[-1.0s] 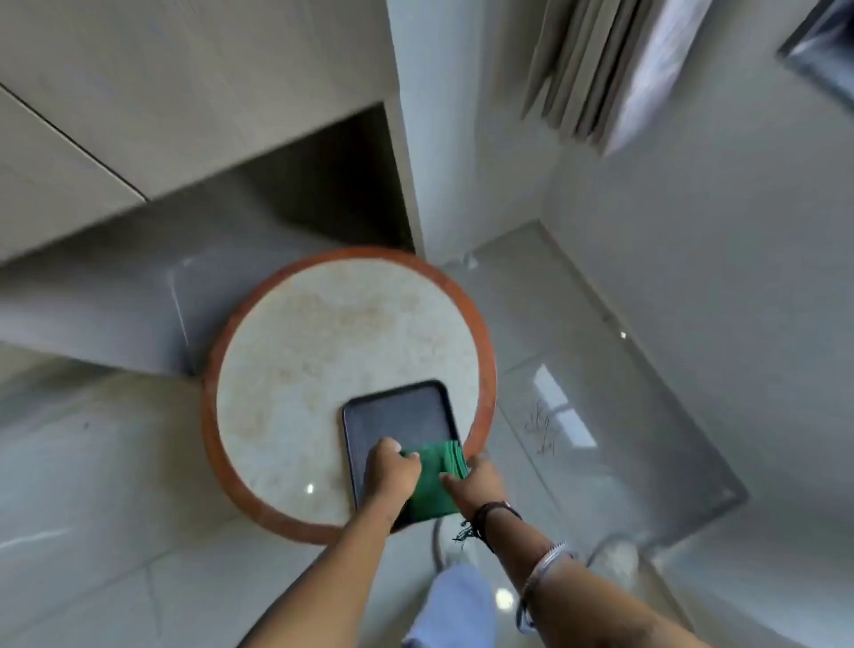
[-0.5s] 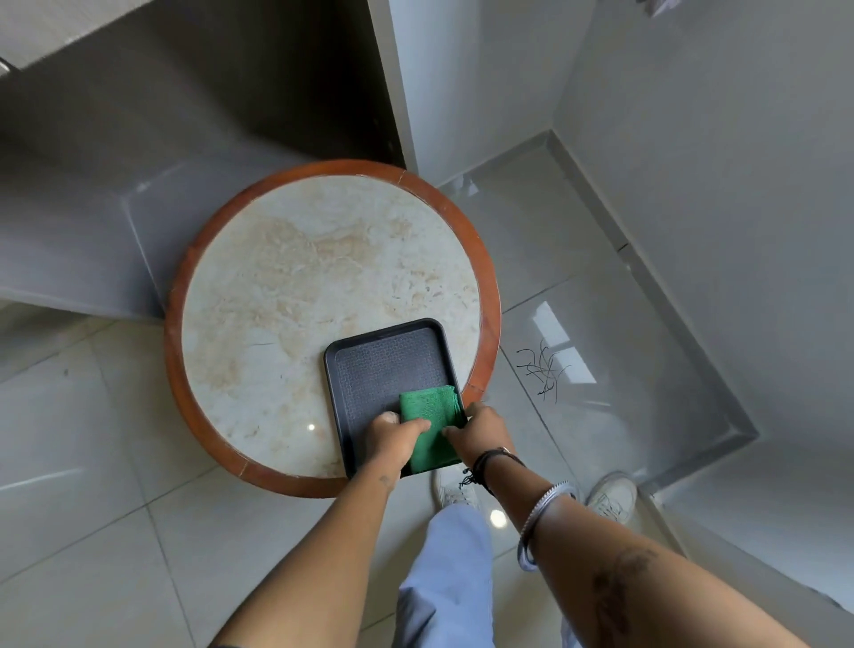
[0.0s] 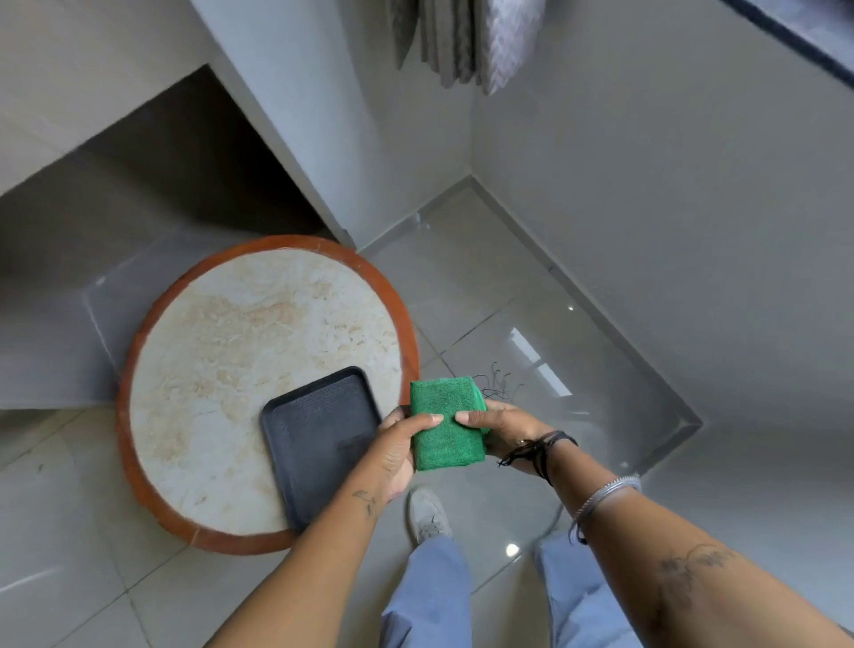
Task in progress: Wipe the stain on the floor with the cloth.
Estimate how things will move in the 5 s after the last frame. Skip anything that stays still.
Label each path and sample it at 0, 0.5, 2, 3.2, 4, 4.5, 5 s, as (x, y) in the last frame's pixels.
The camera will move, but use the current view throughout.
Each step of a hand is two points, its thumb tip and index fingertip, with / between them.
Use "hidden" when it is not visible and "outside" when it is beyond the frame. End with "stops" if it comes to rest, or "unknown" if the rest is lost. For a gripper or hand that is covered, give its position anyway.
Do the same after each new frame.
folded green cloth: (447, 422) (555, 381) (516, 393) (473, 375) (512, 410) (515, 398) (525, 452)
left hand: (447, 424)/(441, 409) (486, 430)/(466, 411) (481, 438)/(452, 395) (478, 435)/(452, 391) (469, 432)/(452, 390) (461, 432)/(451, 391) (481, 439)/(467, 415)
right hand: (453, 422)/(448, 413) (552, 394)/(557, 380) (506, 413)/(508, 387) (473, 398)/(465, 375) (519, 437)/(506, 412) (515, 417)/(511, 394) (521, 461)/(521, 462)

